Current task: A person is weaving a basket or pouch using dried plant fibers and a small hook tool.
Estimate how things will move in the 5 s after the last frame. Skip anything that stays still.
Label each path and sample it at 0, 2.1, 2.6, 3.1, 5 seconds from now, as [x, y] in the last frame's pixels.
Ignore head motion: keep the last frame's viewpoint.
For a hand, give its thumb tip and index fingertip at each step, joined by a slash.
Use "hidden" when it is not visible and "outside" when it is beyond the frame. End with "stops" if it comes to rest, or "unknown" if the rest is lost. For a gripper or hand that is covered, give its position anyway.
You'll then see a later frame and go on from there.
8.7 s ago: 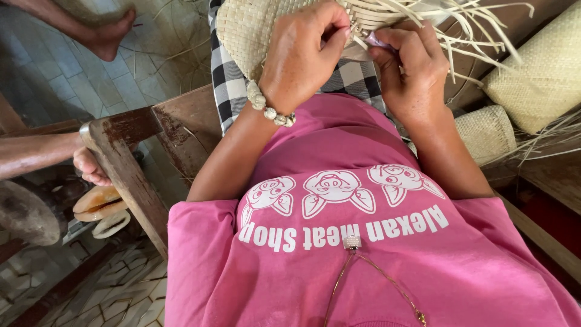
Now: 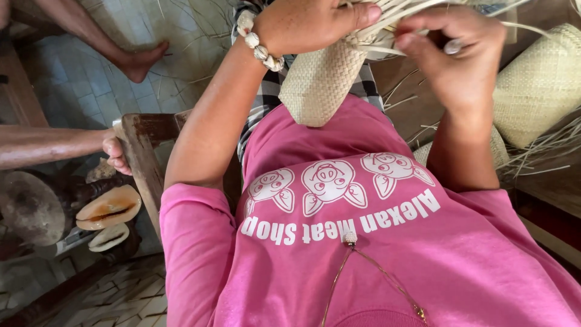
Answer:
unfinished woven pouch with loose fiber ends: [331, 62] [310, 71] [312, 70] [310, 72] [329, 62]
right hand: [396, 27]/[403, 25] [365, 27]/[362, 39] [371, 32]/[364, 42] [357, 37]/[359, 48] [376, 26]/[390, 26]

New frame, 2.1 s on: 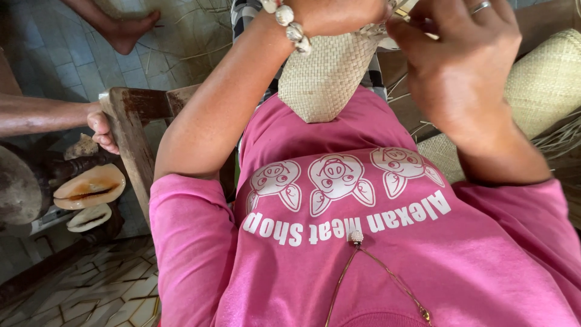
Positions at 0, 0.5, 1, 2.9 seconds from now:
unfinished woven pouch with loose fiber ends: [331, 56] [332, 55] [329, 57] [352, 48]
right hand: [398, 11]/[395, 25] [401, 18]/[393, 28] [387, 23]/[388, 35] [405, 12]/[421, 14]

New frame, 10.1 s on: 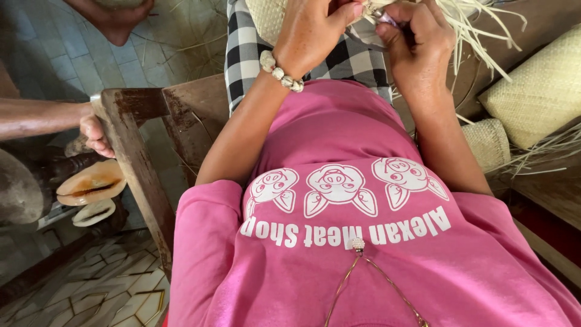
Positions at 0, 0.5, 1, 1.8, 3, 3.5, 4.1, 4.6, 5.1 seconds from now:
unfinished woven pouch with loose fiber ends: [275, 13] [273, 14] [278, 13] [282, 12] [287, 14] [277, 12] [364, 54] [284, 82] [280, 93]
small purple-handled hook tool: [388, 18] [383, 18] [383, 20] [390, 12] [383, 21] [413, 22] [464, 24] hidden hidden
left hand: [359, 8]/[343, 14] [350, 7]/[335, 16] [365, 6]/[358, 12] [366, 9]/[371, 6] [383, 9]/[367, 9] unknown
right hand: [380, 20]/[390, 16] [380, 19]/[385, 14] [381, 22]/[385, 16] [390, 12]/[392, 10] [382, 25]/[385, 16] [392, 12]/[396, 14] [446, 20]/[452, 22] [360, 56]/[351, 52] [349, 56]/[339, 62]

